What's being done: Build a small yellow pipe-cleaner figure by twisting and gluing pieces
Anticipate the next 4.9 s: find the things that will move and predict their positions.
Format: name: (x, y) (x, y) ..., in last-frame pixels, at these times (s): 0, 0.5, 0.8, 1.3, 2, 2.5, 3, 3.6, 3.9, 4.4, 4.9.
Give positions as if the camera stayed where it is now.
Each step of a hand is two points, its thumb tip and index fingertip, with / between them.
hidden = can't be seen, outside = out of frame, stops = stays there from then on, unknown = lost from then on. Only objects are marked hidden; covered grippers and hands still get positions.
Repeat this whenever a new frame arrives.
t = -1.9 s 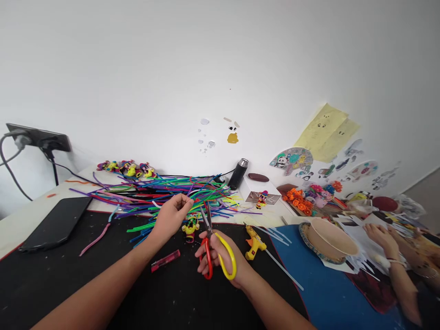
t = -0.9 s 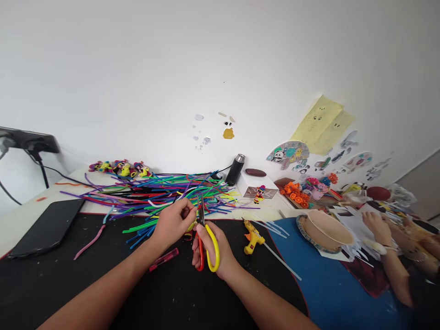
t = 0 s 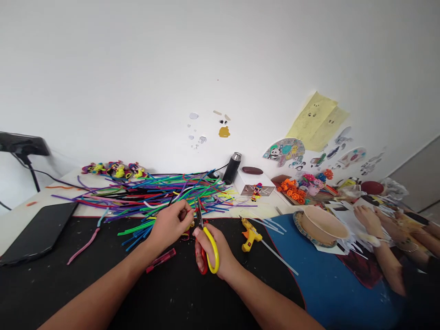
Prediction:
red and yellow handled scissors: (204, 240) (208, 241) (221, 244) (219, 255) (218, 263) stops
small red ribbon piece: (194, 212) (195, 213) (193, 209) (195, 210) (199, 214) (193, 215) (201, 212) stops
left hand: (192, 212)/(188, 217) (194, 215)/(190, 220) (193, 209)/(190, 215) (199, 209)/(193, 217) (200, 211)/(197, 217) (197, 208)/(197, 209) (205, 215)/(198, 218) (203, 210)/(197, 212) (206, 213)/(198, 216) (205, 211)/(197, 215) (205, 215)/(200, 216)
right hand: (193, 226)/(197, 238) (196, 229)/(200, 242) (209, 237)/(215, 249) (214, 263)/(216, 251) (202, 211)/(198, 222) (195, 211)/(195, 219) (203, 208)/(203, 214) (203, 210)/(201, 216) (204, 208)/(202, 215) (203, 209)/(201, 216) (207, 206)/(206, 211)

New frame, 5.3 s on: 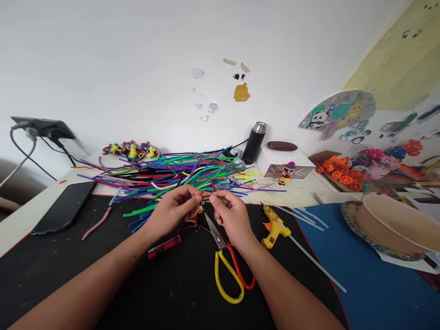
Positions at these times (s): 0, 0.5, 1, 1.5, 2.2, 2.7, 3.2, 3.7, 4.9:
right hand: (210, 195)/(210, 199) (212, 194)/(212, 198) (210, 196)/(211, 202) (204, 202)/(204, 206) (208, 198)/(208, 202) (204, 207)/(204, 212) (202, 204)/(204, 206) (206, 200)/(208, 203) (206, 207)/(206, 211)

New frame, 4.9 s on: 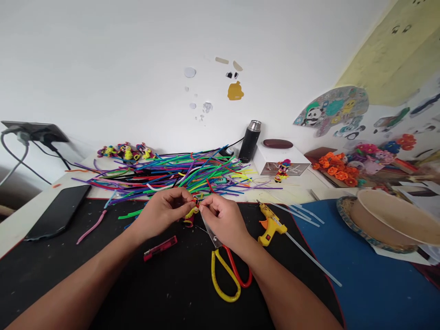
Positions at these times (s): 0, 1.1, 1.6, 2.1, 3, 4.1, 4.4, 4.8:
right hand: (201, 207)/(201, 211) (205, 197)/(206, 201) (202, 209)/(201, 212) (200, 201)/(201, 203) (202, 200)/(203, 205) (200, 201)/(201, 204) (202, 200)/(202, 203) (203, 203)/(204, 207)

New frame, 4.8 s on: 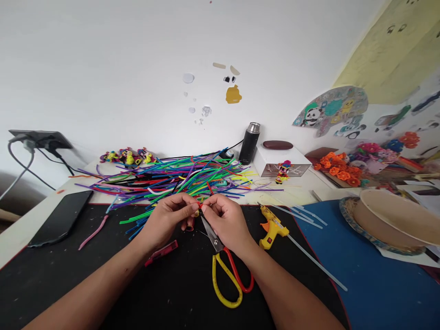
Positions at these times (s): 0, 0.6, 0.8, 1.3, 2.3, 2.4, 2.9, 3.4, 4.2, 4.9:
small red ribbon piece: (200, 205) (199, 202) (199, 203) (198, 208) (199, 206) (199, 206) (198, 204) (200, 207) (194, 198) (200, 204)
left hand: (201, 203)/(197, 210) (200, 201)/(195, 208) (202, 202)/(196, 209) (202, 209)/(195, 214) (201, 207)/(196, 211) (200, 207)/(195, 211) (202, 207)/(196, 211) (201, 208)/(198, 214) (195, 197)/(191, 204) (200, 204)/(196, 210)
right hand: (203, 207)/(204, 211) (200, 205)/(202, 207) (201, 204)/(202, 207) (201, 211)/(201, 214) (200, 206)/(202, 209) (200, 205)/(202, 207) (198, 204)/(200, 205) (201, 205)/(202, 209) (220, 186)/(220, 193) (210, 194)/(210, 201)

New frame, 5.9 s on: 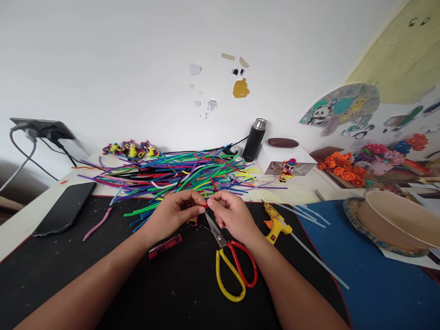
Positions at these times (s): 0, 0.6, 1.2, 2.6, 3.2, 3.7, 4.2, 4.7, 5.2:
small red ribbon piece: (207, 204) (207, 205) (206, 208) (204, 201) (204, 201) (205, 200) (199, 197) (181, 181) (180, 182)
left hand: (208, 209)/(205, 208) (208, 212)/(206, 212) (208, 214)/(204, 215) (207, 199)/(202, 207) (208, 200)/(204, 207) (208, 200)/(202, 207) (201, 195)/(195, 201) (188, 183)/(184, 189) (184, 182)/(182, 189)
right hand: (206, 199)/(209, 205) (206, 201)/(208, 208) (204, 204)/(208, 210) (205, 202)/(205, 205) (204, 206)/(204, 208) (206, 202)/(206, 206) (202, 206)/(202, 211) (166, 251)/(167, 242) (157, 265)/(171, 261)

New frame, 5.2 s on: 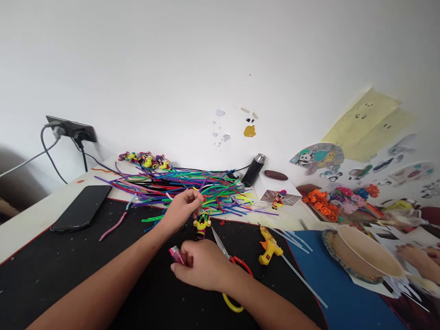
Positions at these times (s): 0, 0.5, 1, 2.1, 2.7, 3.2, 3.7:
red lighter: (178, 256) (226, 208) (251, 204) (220, 224) (218, 224) (218, 226) (220, 219)
small red ribbon piece: (203, 196) (205, 198) (208, 203) (214, 214) (213, 217) (214, 221) (213, 217)
left hand: (207, 197)/(202, 203) (211, 200)/(204, 205) (211, 203)/(204, 208) (218, 214)/(210, 218) (215, 218)/(209, 221) (218, 221)/(211, 225) (216, 217)/(209, 220)
right hand: (173, 268)/(186, 266) (222, 205)/(217, 206) (255, 195)/(247, 210) (212, 222)/(221, 236) (211, 225)/(220, 236) (210, 228)/(220, 237) (214, 219)/(221, 229)

